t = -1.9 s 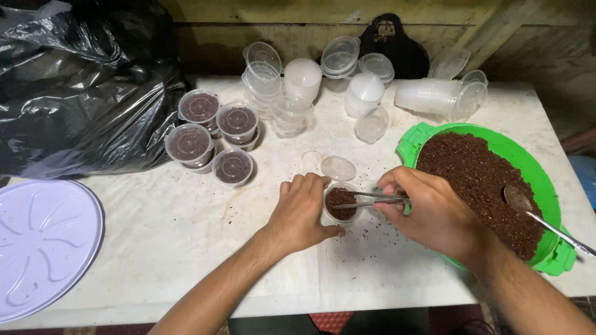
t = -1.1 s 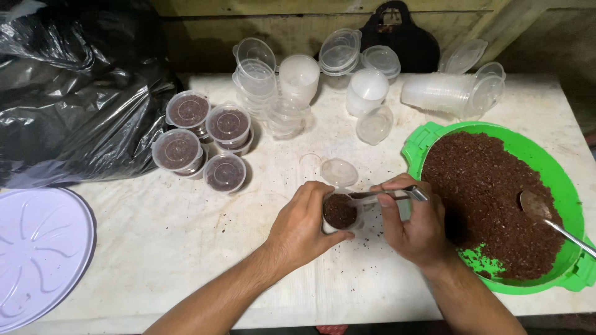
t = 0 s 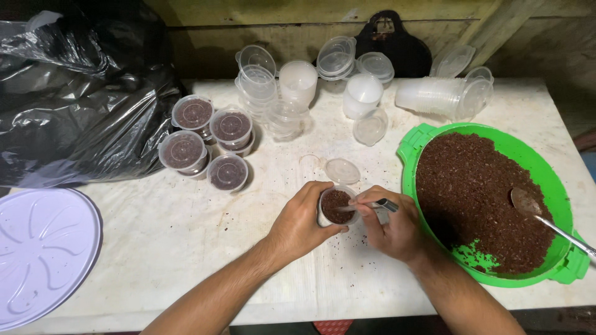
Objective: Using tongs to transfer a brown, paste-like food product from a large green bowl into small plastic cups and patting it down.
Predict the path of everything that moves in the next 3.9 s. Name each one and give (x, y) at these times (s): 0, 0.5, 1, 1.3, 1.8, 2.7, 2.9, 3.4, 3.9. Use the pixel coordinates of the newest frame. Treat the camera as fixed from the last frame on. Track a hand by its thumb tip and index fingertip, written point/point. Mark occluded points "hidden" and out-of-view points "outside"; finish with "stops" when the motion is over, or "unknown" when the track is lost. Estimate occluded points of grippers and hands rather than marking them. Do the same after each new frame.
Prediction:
right hand: (360, 204)/(360, 202) (355, 204)/(354, 202) (366, 198)/(366, 195) (369, 193)/(366, 191) (361, 194)/(361, 192) (354, 198)/(355, 197) (359, 199)/(361, 198) (353, 209)/(353, 206) (359, 208)/(359, 205)

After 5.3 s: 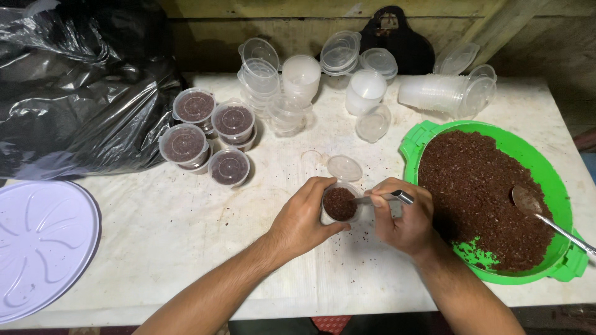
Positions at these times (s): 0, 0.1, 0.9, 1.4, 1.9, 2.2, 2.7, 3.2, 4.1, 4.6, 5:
right hand: (376, 194)/(375, 193) (370, 193)/(369, 193) (390, 188)/(390, 188) stops

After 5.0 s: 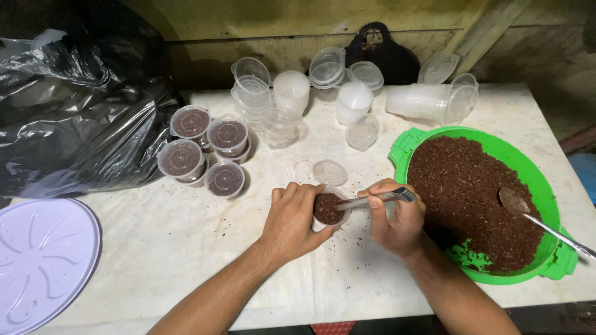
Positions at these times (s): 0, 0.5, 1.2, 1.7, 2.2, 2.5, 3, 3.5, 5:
metal tongs: (374, 199) (369, 226) (370, 224) (455, 211) (491, 238) (500, 226) (462, 222) (473, 222) (485, 215)
left hand: (332, 227)/(322, 190) (341, 230)/(321, 189) (343, 231)/(322, 192) (357, 236)/(344, 194) (442, 223)/(435, 203) (427, 222)/(424, 205) (427, 224)/(418, 206) (428, 223)/(418, 205) (414, 175)/(442, 168)
right hand: (374, 196)/(374, 195) (370, 234)/(379, 230) (384, 234)/(375, 220) (470, 231)/(459, 215) (518, 250)/(505, 243) (522, 238)/(519, 235) (477, 233)/(474, 229) (489, 232)/(482, 231) (509, 224)/(490, 227)

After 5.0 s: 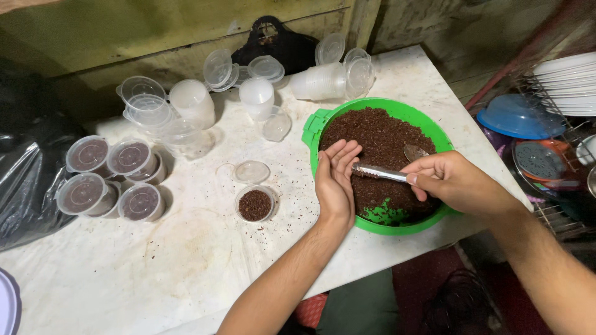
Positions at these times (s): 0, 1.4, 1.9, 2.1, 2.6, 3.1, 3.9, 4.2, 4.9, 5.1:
metal tongs: (391, 175) (279, 202) (251, 189) (261, 181) (274, 189) (269, 184) (276, 179) (280, 178) (270, 190) (267, 190)
left hand: (320, 155)/(344, 141) (233, 232)/(224, 196) (260, 227)/(239, 197) stops
right hand: (410, 178)/(398, 185) (292, 209)/(294, 200) (254, 191)/(246, 182) (258, 185)/(255, 177) (264, 193)/(270, 186) (265, 186)/(268, 177) (273, 179)/(276, 171) (277, 177)/(281, 169) (267, 192)/(268, 186) (262, 192)/(262, 188)

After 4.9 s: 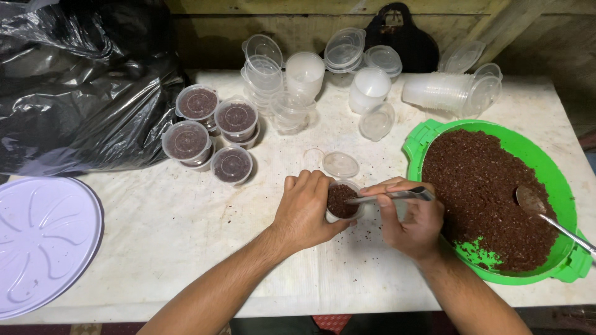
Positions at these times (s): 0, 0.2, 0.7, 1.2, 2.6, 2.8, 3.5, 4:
right hand: (381, 197)/(388, 192) (374, 195)/(382, 193) (373, 192)/(379, 192) (381, 192)/(387, 192) (367, 198)/(374, 199) (376, 196)/(383, 197) (368, 193)/(373, 196) (376, 194)/(379, 196)

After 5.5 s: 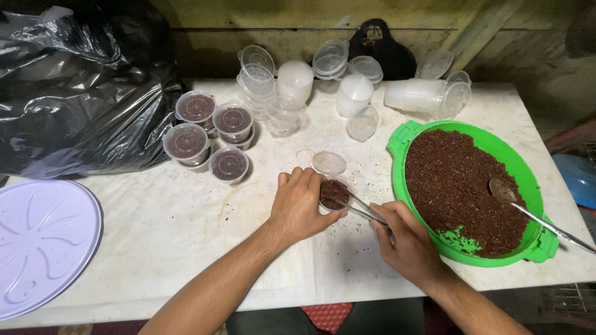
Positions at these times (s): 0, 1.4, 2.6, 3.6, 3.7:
metal tongs: (361, 207) (366, 201) (488, 238) (462, 222) (460, 221)
left hand: (346, 214)/(320, 187) (348, 214)/(320, 186) (429, 214)/(427, 184) (422, 215)/(426, 190) (422, 214)/(426, 191)
right hand: (375, 224)/(371, 205) (380, 219)/(377, 202) (510, 249)/(499, 233) (475, 234)/(473, 225) (472, 232)/(473, 225)

